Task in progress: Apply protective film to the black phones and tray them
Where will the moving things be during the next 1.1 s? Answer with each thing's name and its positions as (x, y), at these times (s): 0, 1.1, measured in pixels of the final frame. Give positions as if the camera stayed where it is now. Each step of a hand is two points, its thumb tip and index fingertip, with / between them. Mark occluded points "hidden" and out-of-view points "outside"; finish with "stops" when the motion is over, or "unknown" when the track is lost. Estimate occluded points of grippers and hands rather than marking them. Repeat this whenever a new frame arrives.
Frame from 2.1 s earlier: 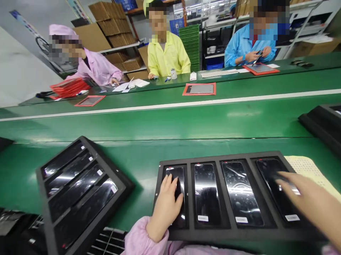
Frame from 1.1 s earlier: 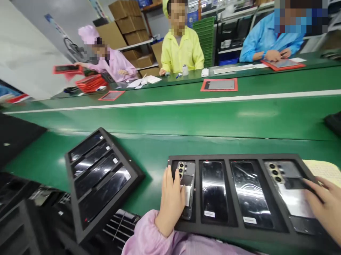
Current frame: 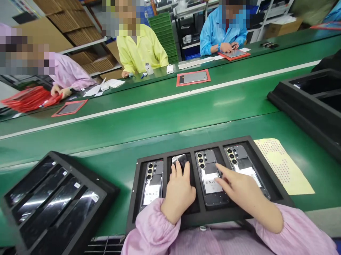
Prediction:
left hand: (184, 187)/(184, 163) (192, 200)/(193, 187)
right hand: (217, 174)/(213, 165) (286, 195)/(282, 187)

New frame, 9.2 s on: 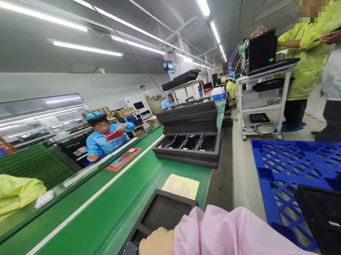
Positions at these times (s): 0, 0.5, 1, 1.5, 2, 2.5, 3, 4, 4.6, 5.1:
right hand: outside/(145, 253) outside outside outside outside outside outside outside outside outside

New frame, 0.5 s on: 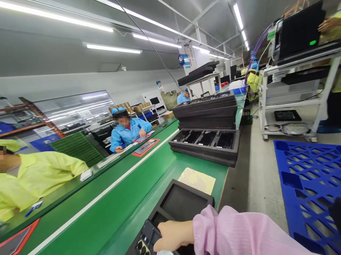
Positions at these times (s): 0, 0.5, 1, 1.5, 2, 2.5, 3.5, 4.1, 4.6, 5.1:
black smartphone: (152, 242) outside outside outside outside outside outside outside outside outside
right hand: outside/(158, 247) outside outside outside outside outside outside outside outside outside

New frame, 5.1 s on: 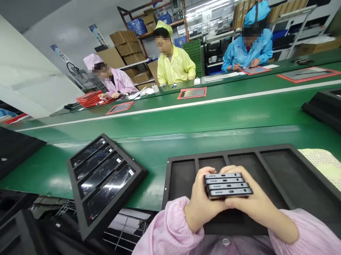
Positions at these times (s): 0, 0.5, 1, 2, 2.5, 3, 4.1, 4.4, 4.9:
black smartphone: (230, 192) (241, 236) (247, 254) outside outside outside (222, 202) (217, 186) (213, 190)
black smartphone: (228, 186) (237, 226) (242, 244) (243, 245) (247, 253) (243, 251) (226, 198) (221, 184) (218, 189)
black smartphone: (225, 181) (234, 218) (239, 234) (240, 235) (243, 243) (240, 241) (229, 194) (224, 183) (222, 188)
black smartphone: (223, 176) (230, 208) (233, 219) (235, 221) (237, 228) (234, 225) (232, 190) (227, 182) (227, 187)
left hand: (238, 207)/(214, 175) (229, 215)/(219, 201) (227, 221)/(224, 208) (228, 220)/(223, 209) (228, 223)/(225, 213) (224, 220)/(220, 210) (227, 200)/(236, 209) (224, 188)/(232, 192) (204, 166)/(208, 154)
right hand: (228, 201)/(227, 178) (246, 250)/(232, 207) outside/(238, 218) outside/(238, 222) outside/(240, 225) outside/(241, 226) (295, 209)/(255, 190) (215, 155)/(215, 149) (209, 157)/(208, 156)

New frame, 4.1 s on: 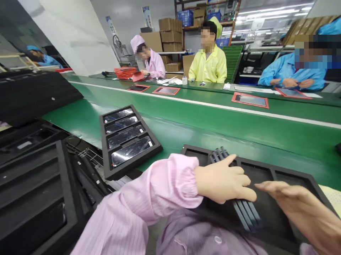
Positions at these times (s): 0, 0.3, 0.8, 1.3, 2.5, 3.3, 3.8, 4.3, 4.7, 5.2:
black smartphone: (230, 195) (226, 182) (221, 182) (219, 177) (218, 180) (218, 165) (220, 164) (223, 169) (242, 213) (264, 234)
black smartphone: (234, 193) (229, 183) (225, 185) (222, 182) (222, 185) (222, 166) (224, 163) hidden hidden hidden
black smartphone: (239, 191) (233, 183) (230, 186) (227, 183) (227, 186) (226, 166) (228, 163) hidden hidden hidden
black smartphone: (243, 188) (236, 182) (234, 187) (233, 184) (233, 187) (230, 166) (233, 162) hidden hidden hidden
left hand: (235, 195)/(243, 204) (231, 187)/(238, 193) (216, 163)/(223, 154) (221, 163)/(222, 153) (224, 162)/(221, 154) (225, 177)/(222, 155) (227, 176)/(216, 161) unknown
right hand: (310, 214)/(271, 191) (235, 155)/(232, 152) (226, 156)/(221, 156) (228, 161)/(220, 156) (225, 162)/(222, 157) unknown

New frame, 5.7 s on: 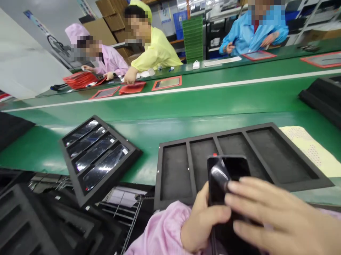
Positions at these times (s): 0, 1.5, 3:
black smartphone: (233, 202) (235, 197) (277, 155)
black smartphone: hidden (203, 170) (233, 192)
left hand: (234, 213)/(229, 186) (210, 177)/(216, 172) (235, 203)/(232, 187)
right hand: (253, 240)/(227, 233) (237, 171)/(228, 166) unknown

